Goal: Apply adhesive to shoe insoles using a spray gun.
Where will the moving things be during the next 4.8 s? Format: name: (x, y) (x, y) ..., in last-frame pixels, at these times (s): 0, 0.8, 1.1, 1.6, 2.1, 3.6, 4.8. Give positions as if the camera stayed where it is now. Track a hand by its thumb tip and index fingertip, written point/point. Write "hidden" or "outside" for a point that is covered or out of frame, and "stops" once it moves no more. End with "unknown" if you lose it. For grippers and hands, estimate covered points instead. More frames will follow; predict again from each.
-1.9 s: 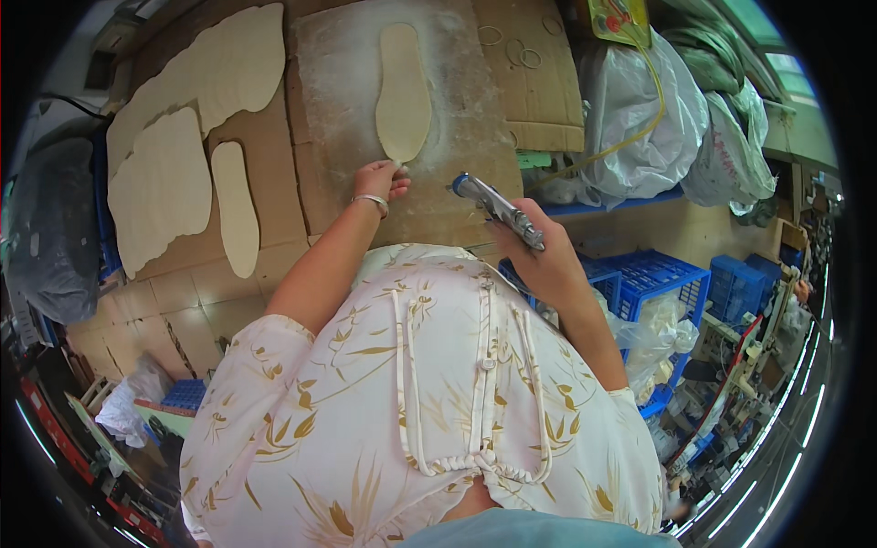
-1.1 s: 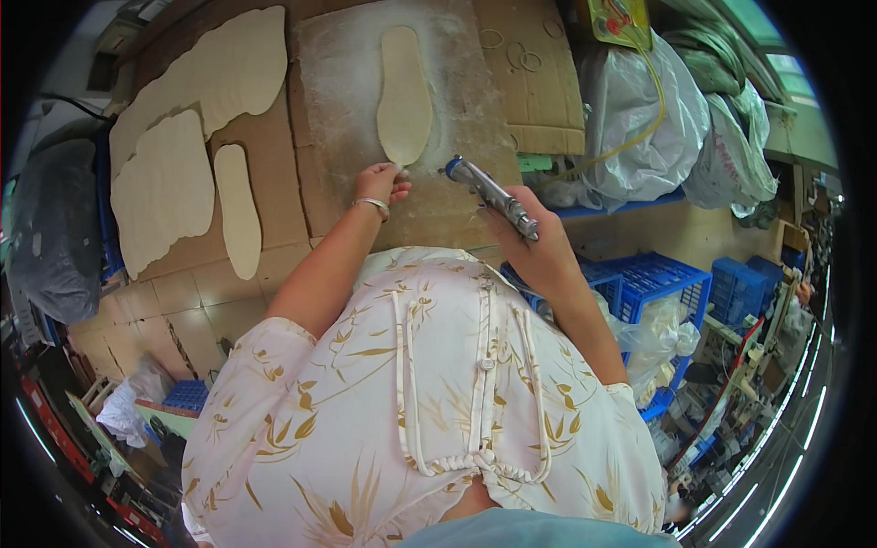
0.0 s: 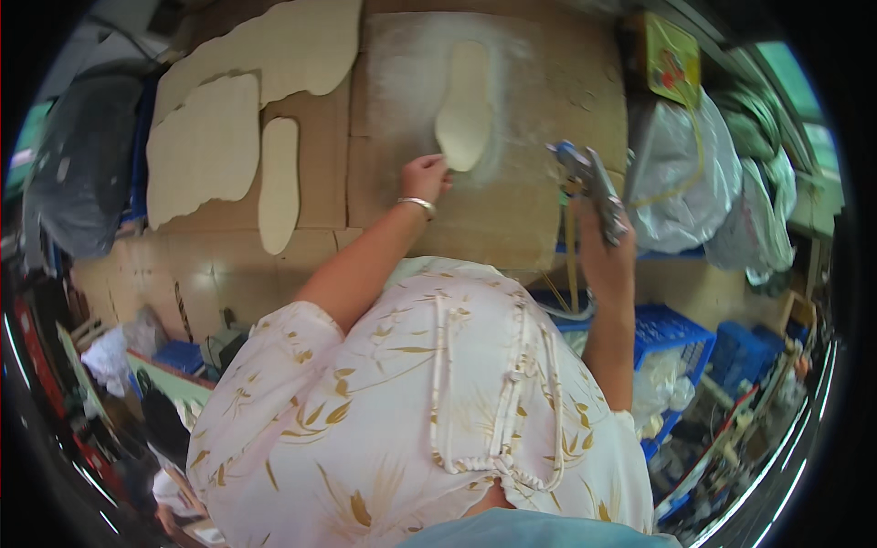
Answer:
silver spray gun with blue nozzle: (593, 185) (552, 185) (540, 187) (539, 193) (545, 203) (569, 205) (566, 110)
cream shoe insole: (466, 107) (233, 110) (244, 137) stops
cream shoe insole: (279, 185) (279, 185) (279, 185) (284, 185) (360, 180) (424, 150) (469, 92)
cream shoe insole: hidden hidden hidden hidden (336, 152) (409, 154) (409, 154)
left hand: (447, 162)/(446, 160) (219, 164)/(219, 158) (230, 194)/(232, 189) (279, 229)/(277, 227) (346, 228)/(337, 213) (395, 198)/(392, 186) (458, 148)/(454, 150)
right hand: (584, 206)/(586, 192) (546, 203)/(546, 195) (538, 206)/(537, 198) (537, 213)/(537, 205) (539, 222)/(542, 213) (565, 224)/(566, 214) (551, 128)/(561, 130)

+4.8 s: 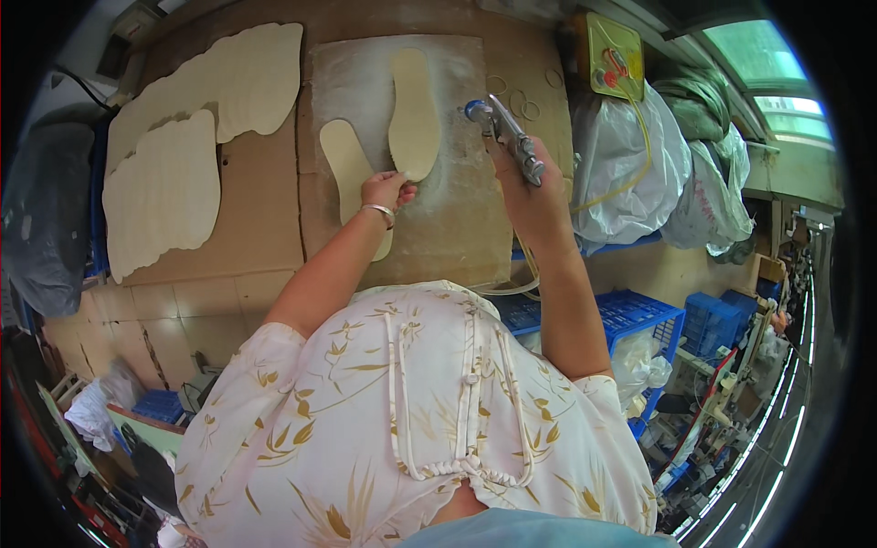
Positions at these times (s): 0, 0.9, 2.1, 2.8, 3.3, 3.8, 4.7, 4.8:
silver spray gun with blue nozzle: (508, 133) (510, 142) (508, 154) (515, 155) (509, 179) (524, 169) (523, 201) (515, 210)
right hand: (495, 154)/(505, 152) (500, 161)/(507, 159) (497, 171)/(505, 165) (502, 175)/(511, 166) (502, 196)/(511, 188) (510, 189)/(517, 185) (514, 222)/(522, 213) (511, 231)/(519, 222)

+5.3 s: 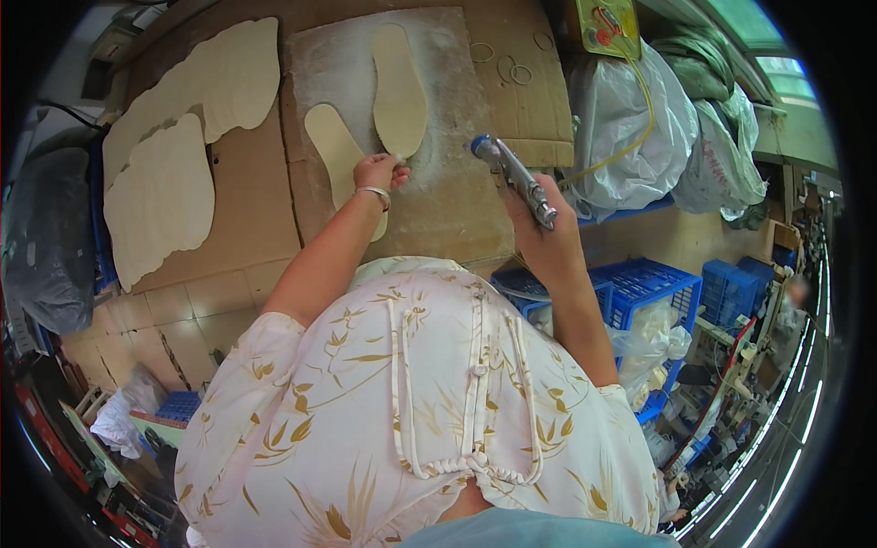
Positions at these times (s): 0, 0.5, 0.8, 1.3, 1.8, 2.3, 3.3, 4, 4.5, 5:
silver spray gun with blue nozzle: (515, 175) (504, 195) (499, 206) (514, 209) (506, 212) (504, 192) (515, 155) (489, 174) (483, 179) (490, 187)
cream shoe insole: (399, 92) (398, 92) (397, 93) (400, 93) (400, 93) (399, 93) (396, 91) (196, 139) (205, 177) (200, 180)
left hand: (397, 155)/(393, 157) (396, 156)/(393, 157) (396, 156)/(393, 158) (396, 157)/(394, 157) (395, 159)/(393, 157) (395, 156)/(393, 156) (392, 150)/(394, 151) (189, 191)/(188, 180) (203, 236)/(207, 232) (370, 205)/(338, 195)
right hand: (507, 200)/(516, 190) (500, 216)/(508, 204) (495, 230)/(505, 215) (506, 233)/(517, 220) (502, 234)/(511, 223) (499, 216)/(508, 203) (506, 178)/(509, 159) (492, 193)/(486, 192) (484, 198)/(483, 197) (490, 207)/(490, 191)

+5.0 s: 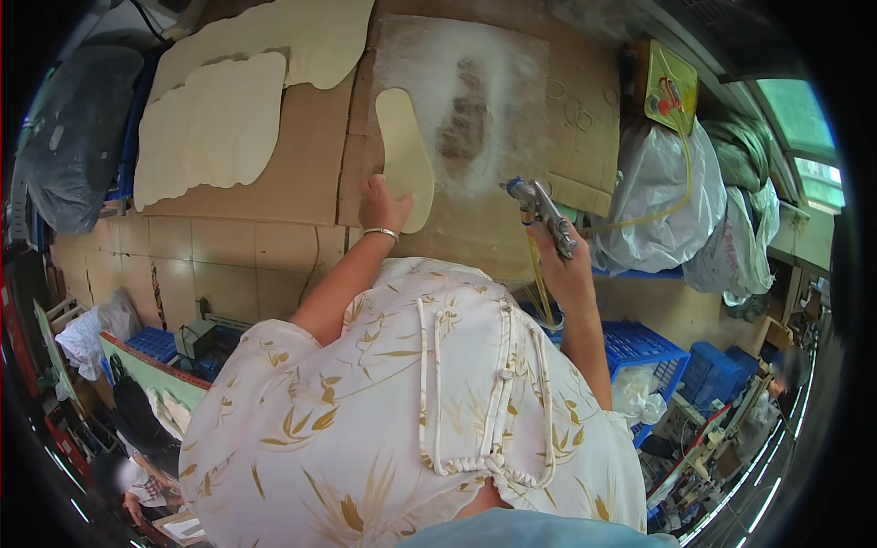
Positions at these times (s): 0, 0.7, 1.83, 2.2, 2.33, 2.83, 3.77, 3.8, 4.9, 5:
silver spray gun with blue nozzle: (541, 211) (565, 216) (562, 166) (561, 165) (567, 161) (565, 171) (558, 186) (556, 188) (562, 216) (551, 224)
cream shoe insole: (407, 160) (453, 139) (466, 127) stops
left hand: (412, 198)/(384, 180) (420, 145)/(417, 136) (440, 179)/(439, 182) (439, 183)/(437, 186) stops
right hand: (537, 229)/(539, 215) (559, 234)/(560, 220) (551, 182)/(560, 175) (552, 180)/(560, 180) (554, 178)/(562, 177) (550, 190)/(560, 187) (549, 199)/(559, 197) (547, 201)/(558, 199) (549, 236)/(560, 229) (543, 243)/(554, 235)

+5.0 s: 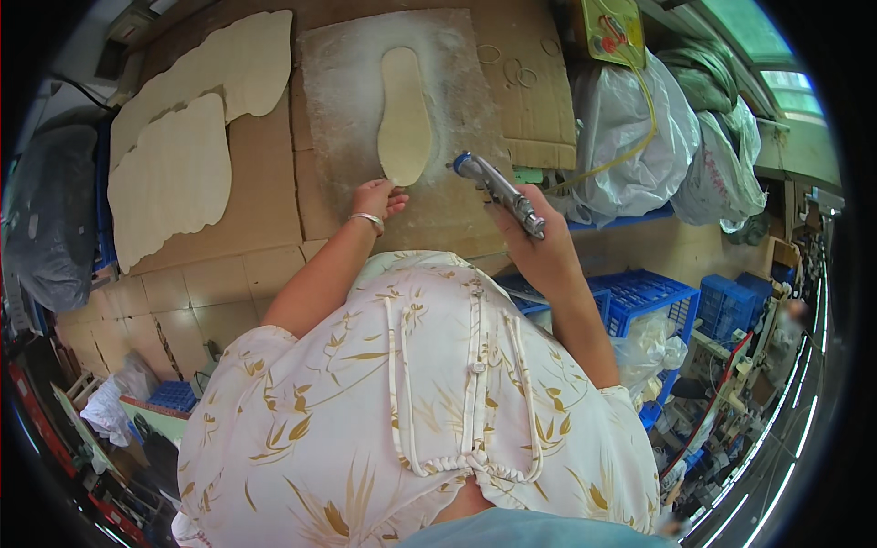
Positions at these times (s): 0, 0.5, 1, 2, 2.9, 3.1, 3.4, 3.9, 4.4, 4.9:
silver spray gun with blue nozzle: (502, 190) (511, 199) (517, 206) (512, 235) (507, 216) (505, 198) (507, 203) (530, 168) (523, 177) (485, 182)
cream shoe insole: (404, 118) (404, 118) (404, 117) (404, 117) (404, 118) (403, 119) (405, 119) (399, 116) (286, 104) (230, 156)
left hand: (393, 180)/(395, 183) (394, 183)/(396, 186) (393, 182)/(395, 185) (396, 186)/(395, 185) (396, 186)/(393, 185) (395, 187)/(394, 185) (394, 186)/(395, 187) (389, 179)/(392, 181) (238, 149)/(242, 145) (222, 221)/(224, 218)
right hand: (497, 212)/(509, 201) (503, 224)/(515, 210) (510, 232)/(518, 221) (510, 257)/(515, 244) (508, 233)/(516, 221) (501, 225)/(509, 211) (505, 226)/(513, 217) (529, 193)/(529, 183) (523, 196)/(520, 188) (486, 198)/(487, 191)

